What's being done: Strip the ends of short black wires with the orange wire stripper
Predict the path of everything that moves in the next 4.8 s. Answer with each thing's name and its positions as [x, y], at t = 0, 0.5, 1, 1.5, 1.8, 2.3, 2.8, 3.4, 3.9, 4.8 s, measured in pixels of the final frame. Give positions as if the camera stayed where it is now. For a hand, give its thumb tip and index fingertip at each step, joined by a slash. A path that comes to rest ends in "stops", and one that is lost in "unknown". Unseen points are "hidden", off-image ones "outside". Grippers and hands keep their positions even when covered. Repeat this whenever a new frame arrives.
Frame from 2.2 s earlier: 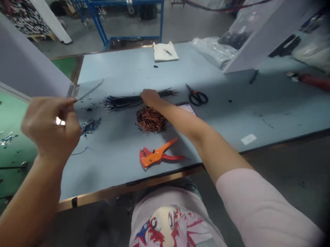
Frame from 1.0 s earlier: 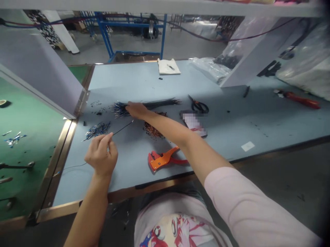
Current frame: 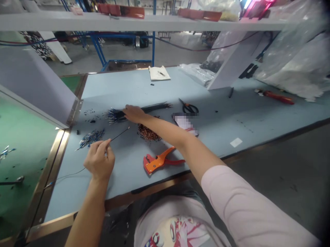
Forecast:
black wire with blue ferrule: [84, 169] [91, 166] [113, 159] [95, 161] [96, 159] [106, 170] [106, 163] [107, 161] stops
orange wire stripper: [158, 162] [158, 162] [158, 162] [158, 162] [160, 162] [160, 162] [161, 145] [161, 136] [160, 139] [160, 140]
left hand: [107, 145]/[110, 139] [115, 143]/[117, 140] [145, 144]/[146, 141] [121, 137]/[122, 138] [123, 140]/[125, 138] [140, 140]/[140, 138] [137, 138]/[138, 137] [140, 141]/[140, 140] [141, 142]/[143, 141] [142, 142]/[144, 143]
right hand: [125, 115]/[124, 113] [151, 112]/[149, 113] [152, 140]/[149, 142] [164, 139]/[164, 141] [168, 157]/[167, 151] [172, 168]/[165, 154] [173, 149]/[164, 144] [164, 144]/[159, 146] [164, 148]/[159, 152] [163, 150]/[161, 154]

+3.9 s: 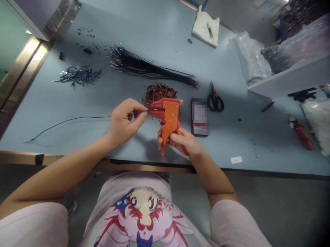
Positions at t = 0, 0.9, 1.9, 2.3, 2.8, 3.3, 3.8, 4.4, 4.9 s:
black wire with blue ferrule: [89, 117] [88, 116] [88, 118] [88, 115] [101, 120] [104, 122] [80, 112] [86, 119] [93, 118]
orange wire stripper: [170, 121] [170, 122] [169, 121] [184, 113] [181, 120] [176, 121] [208, 102] [175, 115] [168, 123]
left hand: [144, 112]/[146, 113] [144, 114]/[147, 116] [144, 115]/[145, 118] [143, 114]/[145, 118] [155, 130]/[155, 133] [155, 136]/[154, 139] [134, 105]/[134, 107] [143, 109]/[143, 111] [144, 112]/[144, 113]
right hand: [170, 135]/[160, 134] [167, 137]/[161, 137] [166, 132]/[168, 142] [179, 130]/[169, 126] [165, 135]/[168, 130] [165, 138]/[166, 130] [183, 118]/[191, 113] [168, 133]/[167, 125] [168, 138]/[159, 136]

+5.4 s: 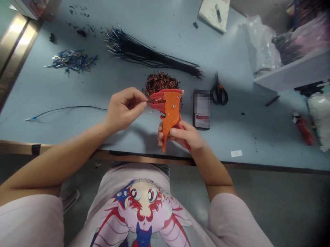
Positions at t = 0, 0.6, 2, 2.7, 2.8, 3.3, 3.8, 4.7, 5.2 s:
black wire with blue ferrule: [89, 106] [90, 106] [100, 113] [99, 113] [99, 113] [93, 118] [90, 122] [93, 118] [92, 119]
orange wire stripper: [171, 114] [172, 115] [170, 118] [169, 117] [169, 117] [176, 106] [164, 115] [168, 114] [169, 113]
left hand: [145, 103]/[146, 104] [146, 105]/[146, 106] [161, 122]/[162, 121] [160, 121]/[161, 121] [160, 120]/[161, 120] [152, 110]/[152, 110] [146, 105]/[145, 105] [146, 107]/[146, 108] [145, 107]/[145, 109]
right hand: [170, 131]/[160, 129] [170, 132]/[160, 131] [175, 134]/[160, 137] [171, 125]/[166, 136] [170, 123]/[166, 135] [181, 111]/[167, 119] [163, 129]/[158, 126] [164, 132]/[161, 129] [164, 127]/[167, 136]

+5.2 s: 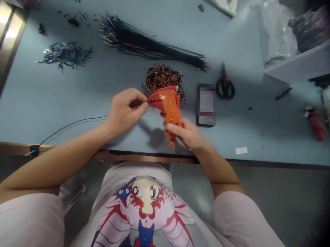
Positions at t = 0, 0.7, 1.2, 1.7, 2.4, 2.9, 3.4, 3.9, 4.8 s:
black wire with blue ferrule: [89, 119] [94, 117] [104, 118] [99, 118] [93, 121] [85, 115] [84, 117] [86, 117] [87, 118]
orange wire stripper: [171, 110] [193, 98] [171, 109] [166, 114] [169, 112] [183, 97] [171, 110] stops
left hand: [145, 104]/[145, 106] [148, 106]/[150, 107] [158, 122]/[161, 123] [156, 123]/[159, 124] [152, 120]/[151, 122] [142, 99]/[145, 100] [144, 99]/[145, 99] [146, 102]/[147, 102] [145, 104]/[146, 104]
right hand: [165, 126]/[169, 134] [178, 119]/[173, 114] [169, 126]/[171, 121] [166, 128]/[164, 122] [169, 126]/[171, 124] [178, 116]/[177, 109] [168, 128]/[162, 124] [169, 131]/[162, 128] [163, 126]/[173, 134]

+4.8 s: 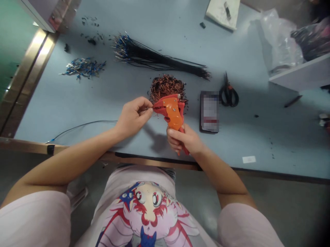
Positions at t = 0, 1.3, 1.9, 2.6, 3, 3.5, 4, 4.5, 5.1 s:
black wire with blue ferrule: [98, 121] [102, 117] [102, 119] [101, 116] [106, 118] [98, 117] [106, 121] [110, 125] [109, 126]
orange wire stripper: [174, 117] [192, 106] [176, 116] [172, 112] [180, 109] [176, 114] [179, 116] [175, 120] [174, 121]
left hand: [150, 110]/[151, 110] [151, 116]/[153, 117] [153, 119]/[154, 119] [150, 107]/[151, 108] [154, 112]/[155, 113] [151, 104]/[150, 107] [155, 112]/[156, 112] [164, 123]/[164, 124] [165, 125]/[166, 124]
right hand: [166, 131]/[176, 139] [178, 127]/[181, 123] [175, 132]/[171, 127] [172, 134]/[163, 120] [175, 127]/[170, 120] [172, 131]/[165, 127] [176, 134]/[165, 130] [179, 136]/[166, 136] [177, 131]/[169, 138]

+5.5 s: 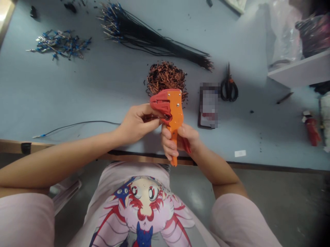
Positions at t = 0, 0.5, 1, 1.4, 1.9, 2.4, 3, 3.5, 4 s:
black wire with blue ferrule: [98, 121] [97, 122] [86, 111] [80, 108] [86, 111] [92, 109] stops
orange wire stripper: [175, 117] [174, 114] [175, 112] [170, 113] [183, 108] [177, 114] [177, 114] [175, 111] [199, 100]
left hand: [163, 121]/[166, 120] [163, 118]/[165, 116] [144, 99]/[149, 98] [139, 89]/[142, 86] [147, 95]/[147, 95] [153, 99]/[151, 102] [153, 100]/[150, 102] [149, 102]/[149, 104] [153, 104]/[151, 109]
right hand: [179, 127]/[170, 137] [174, 122]/[170, 136] [178, 128]/[167, 128] [171, 137]/[159, 127] [173, 126]/[169, 121] [169, 135]/[166, 131] [169, 131]/[168, 133] [167, 126]/[175, 135] [180, 121]/[178, 116]

